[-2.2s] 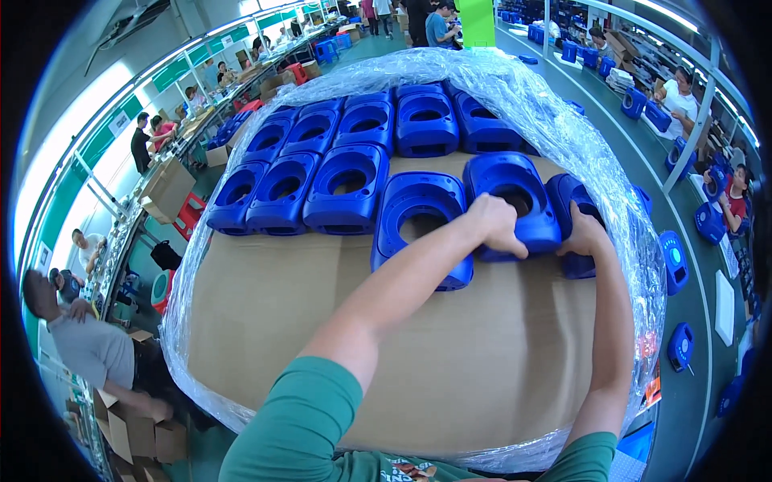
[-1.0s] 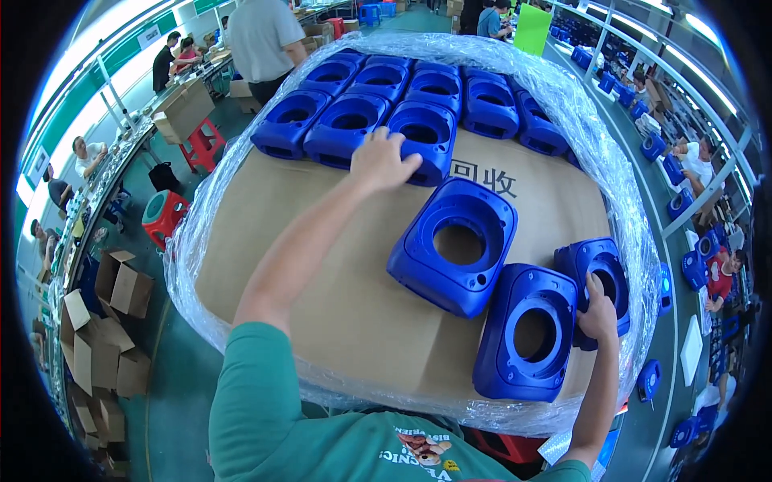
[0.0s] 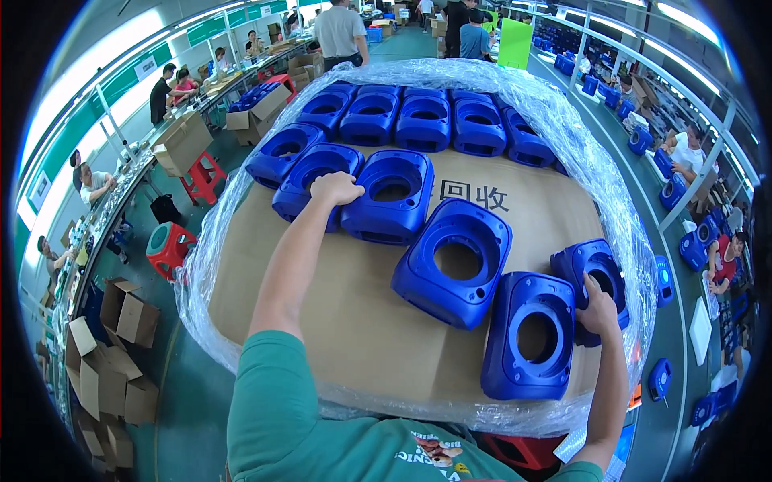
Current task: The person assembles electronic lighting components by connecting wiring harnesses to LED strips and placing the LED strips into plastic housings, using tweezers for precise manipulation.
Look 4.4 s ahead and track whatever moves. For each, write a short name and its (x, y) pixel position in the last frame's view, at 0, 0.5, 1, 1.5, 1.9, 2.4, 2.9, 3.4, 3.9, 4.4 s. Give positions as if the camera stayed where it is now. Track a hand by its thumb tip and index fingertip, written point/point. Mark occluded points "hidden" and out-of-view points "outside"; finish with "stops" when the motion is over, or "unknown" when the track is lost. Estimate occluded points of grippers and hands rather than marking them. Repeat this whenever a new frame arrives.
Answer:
blue two-part plastic housing: (591, 286) (595, 282) (596, 285) (598, 292) (615, 282) (609, 448) outside outside hidden hidden
blue plastic housing: (388, 195) (348, 255) (352, 259) (352, 259) (352, 259) (352, 259) (352, 259) (352, 259) hidden hidden
blue plastic housing: (314, 181) (267, 249) (266, 250) (266, 250) (266, 250) (266, 250) (266, 250) hidden hidden hidden
left hand: (361, 191)/(355, 182) (307, 254)/(299, 236) (306, 253)/(293, 235) (310, 251)/(299, 236) (305, 254)/(289, 230) outside/(571, 455) outside outside unknown
right hand: (578, 314)/(589, 270) (579, 305)/(594, 267) (587, 298)/(607, 263) (570, 315)/(591, 289) (617, 298)/(622, 277) outside/(622, 439) outside unknown

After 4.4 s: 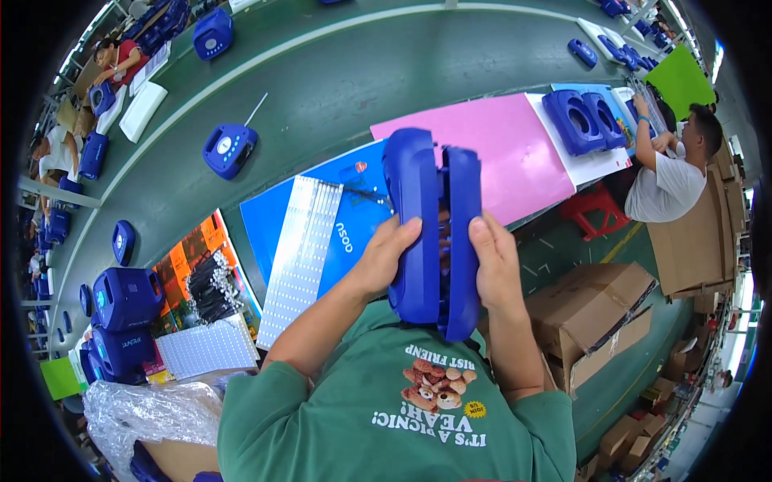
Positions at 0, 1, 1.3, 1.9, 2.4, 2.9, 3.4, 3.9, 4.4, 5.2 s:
blue two-part plastic housing: (433, 235) (433, 236) (433, 262) (437, 269) (438, 267) (431, 271) (429, 277) (420, 262) (433, 234) (433, 251)
left hand: (419, 217)/(438, 210) (433, 234)/(448, 222) (420, 266)/(444, 262) (414, 261)/(449, 269) (413, 263)/(449, 272) (398, 256)/(436, 261) (394, 260)/(431, 263) (386, 245)/(421, 244) (372, 221)/(400, 198) (429, 242)/(438, 222)
right hand: (475, 218)/(452, 212) (470, 212)/(457, 208) (467, 245)/(461, 228) (437, 170)/(454, 122) (510, 145)/(533, 105) (483, 165)/(505, 141) (473, 171)/(508, 126) (465, 233)/(464, 222) (475, 228)/(452, 232) (381, 308)/(392, 239)

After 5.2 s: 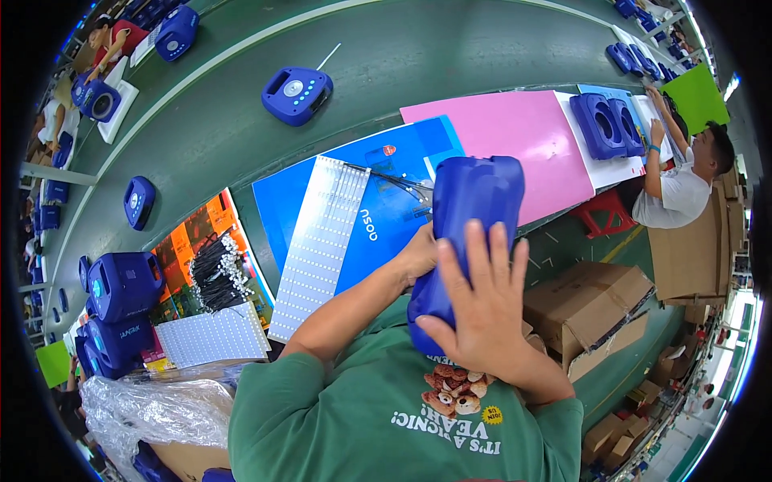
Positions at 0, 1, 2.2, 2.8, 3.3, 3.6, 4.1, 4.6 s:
blue two-part plastic housing: (468, 247) (459, 278) (457, 274) (455, 273) (453, 269) (455, 264) (457, 266) hidden
left hand: (466, 239)/(473, 217) (460, 266)/(465, 234) (463, 257)/(473, 240) (465, 253)/(473, 240) (467, 248)/(477, 234) (457, 233)/(471, 229) (461, 248)/(467, 230) unknown
right hand: (429, 312)/(449, 241) (536, 145)/(560, 108) (512, 289)/(494, 262) (509, 288)/(487, 261) (499, 277)/(484, 244) (470, 299)/(474, 255) (505, 273)/(495, 241) (514, 266)/(487, 248)

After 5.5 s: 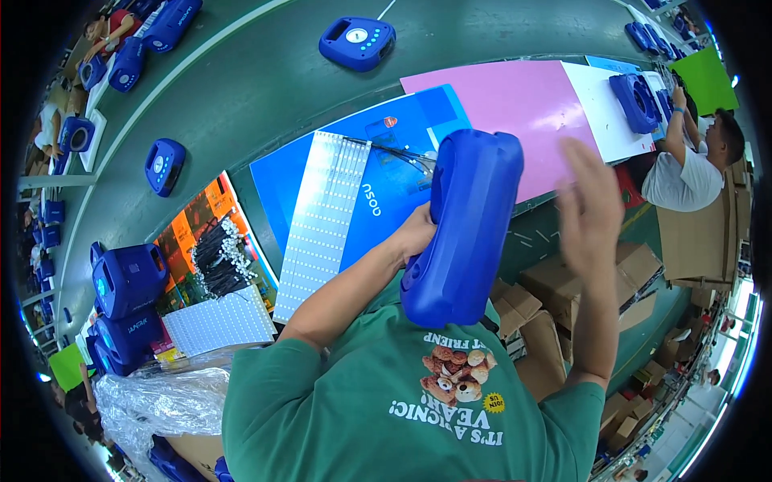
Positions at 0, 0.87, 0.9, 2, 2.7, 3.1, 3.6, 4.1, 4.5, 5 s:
blue two-part plastic housing: hidden (440, 184) (446, 186) (611, 109) stops
blue two-part plastic housing: hidden hidden hidden outside outside outside (256, 465) (269, 453) (360, 390) (511, 288)
right hand: (560, 189)/(556, 147) (465, 244)/(484, 195) (468, 240)/(485, 193) (603, 104)/(588, 94) (541, 132)/(527, 132) (314, 255)/(308, 244) (249, 448)/(239, 434) (260, 427)/(258, 424) (391, 310)/(364, 292) (511, 176)/(542, 104)

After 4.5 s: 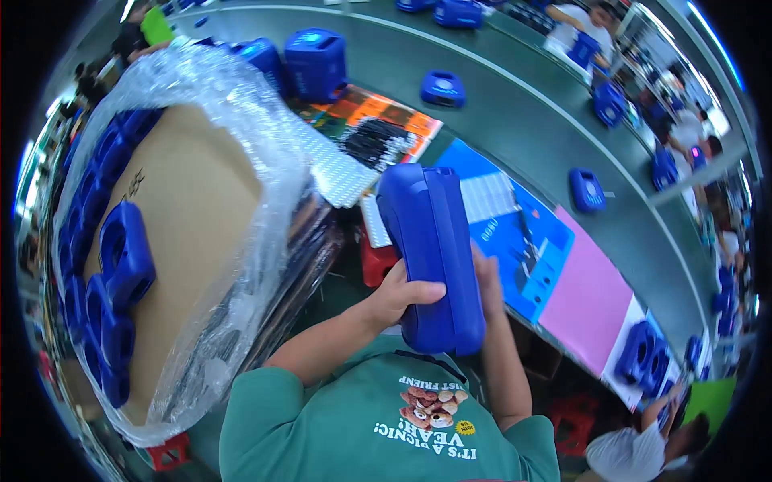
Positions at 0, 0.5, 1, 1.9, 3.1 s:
blue two-part plastic housing: (433, 258) (535, 330) (553, 305) (597, 288) (592, 293)
left hand: (432, 271)/(453, 254) (547, 317)/(547, 329) (578, 269)/(576, 298) (596, 283)/(584, 318) (593, 292)/(581, 323)
right hand: (483, 257)/(463, 243) (597, 256)/(630, 239) (565, 316)/(551, 305) (616, 302)/(628, 291) (610, 310)/(625, 298)

